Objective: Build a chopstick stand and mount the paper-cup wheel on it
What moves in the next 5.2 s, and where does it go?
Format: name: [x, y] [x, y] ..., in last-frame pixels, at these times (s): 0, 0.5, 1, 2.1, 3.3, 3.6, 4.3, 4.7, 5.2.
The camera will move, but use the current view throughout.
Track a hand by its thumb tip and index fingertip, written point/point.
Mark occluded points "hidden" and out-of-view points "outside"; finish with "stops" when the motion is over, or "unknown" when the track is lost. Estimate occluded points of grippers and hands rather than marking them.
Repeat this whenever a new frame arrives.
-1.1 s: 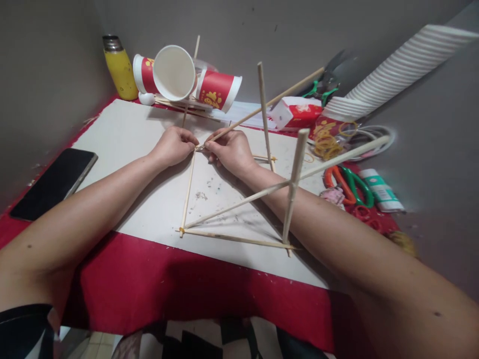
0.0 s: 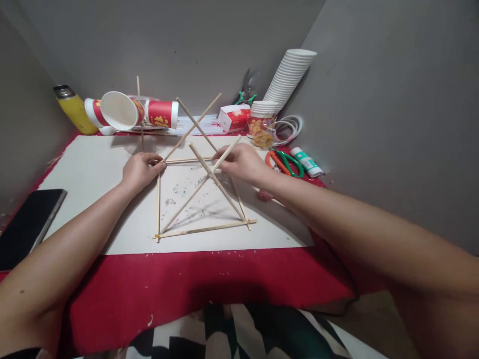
wooden chopstick stand: [201, 182] [200, 181] [201, 181] [198, 179] [199, 182] [199, 182] [197, 176] [196, 173] [201, 184]
right hand: [213, 163]/[210, 165] [220, 158]/[218, 153] [221, 157]/[217, 157] [255, 191]/[242, 188] [239, 188]/[231, 192] [240, 195]/[232, 198] [250, 181]/[237, 175] [256, 174]/[241, 163] [255, 175]/[238, 173]

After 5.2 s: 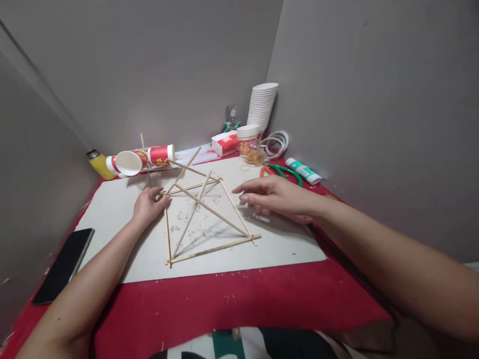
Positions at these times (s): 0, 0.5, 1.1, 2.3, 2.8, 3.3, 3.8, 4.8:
red paper-cup wheel: [140, 161] [140, 161] [140, 161] [140, 161] [140, 161] [143, 161] [138, 163] [143, 132]
left hand: [167, 196]/[164, 193] [175, 185]/[171, 174] [192, 175]/[188, 165] [181, 189]/[179, 179] [152, 176]/[152, 177] [161, 167]/[159, 167] [155, 166]/[154, 164] [155, 159]/[153, 156]
right hand: [240, 198]/[230, 196] [218, 208]/[212, 208] [209, 217]/[206, 214] unknown

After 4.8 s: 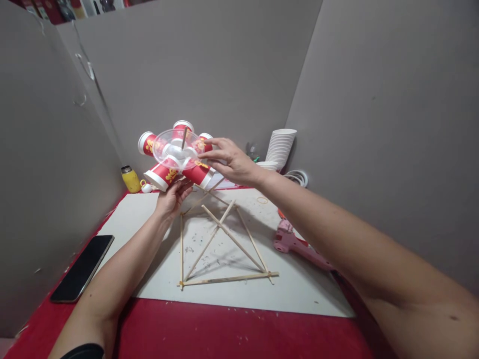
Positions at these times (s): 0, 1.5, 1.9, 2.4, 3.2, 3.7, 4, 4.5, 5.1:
red paper-cup wheel: [178, 156] [175, 159] [168, 168] [169, 170] stops
left hand: [184, 179]/[182, 176] [178, 182]/[179, 178] [173, 186]/[174, 182] [175, 187]/[175, 185] [169, 185]/[168, 187] [178, 195]/[175, 193] [172, 207]/[171, 204] [188, 215]/[187, 209] [188, 215]/[190, 215]
right hand: [206, 163]/[195, 161] [221, 163]/[215, 158] [225, 188]/[220, 186] [227, 198]/[223, 195] [234, 205]/[228, 202] [240, 208]/[238, 207] [242, 207]/[241, 207] stops

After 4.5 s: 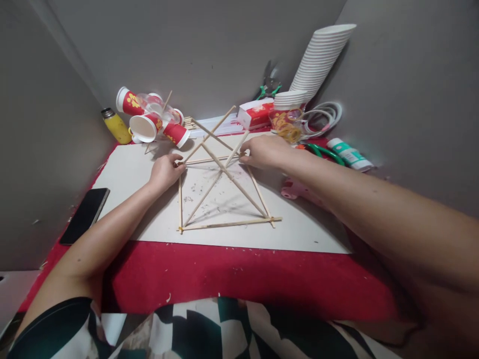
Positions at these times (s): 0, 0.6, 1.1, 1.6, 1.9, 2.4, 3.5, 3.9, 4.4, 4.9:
right hand: [241, 159]/[243, 155] [245, 155]/[245, 157] [244, 156]/[245, 156] [247, 153]/[243, 143] [251, 150]/[246, 145] [249, 154]/[246, 151] [247, 155]/[245, 151] [243, 157]/[241, 154] [243, 155]/[242, 157] [244, 155]/[243, 157]

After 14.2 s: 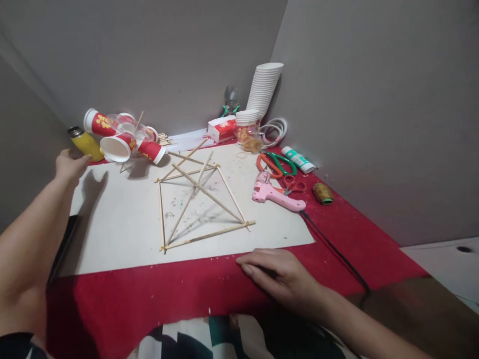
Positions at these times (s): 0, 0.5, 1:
left hand: [99, 157]/[86, 156] [163, 237]/[159, 231] [235, 230]/[233, 227]
right hand: [246, 265]/[236, 269] [261, 206]/[255, 207] [251, 224]/[250, 229]

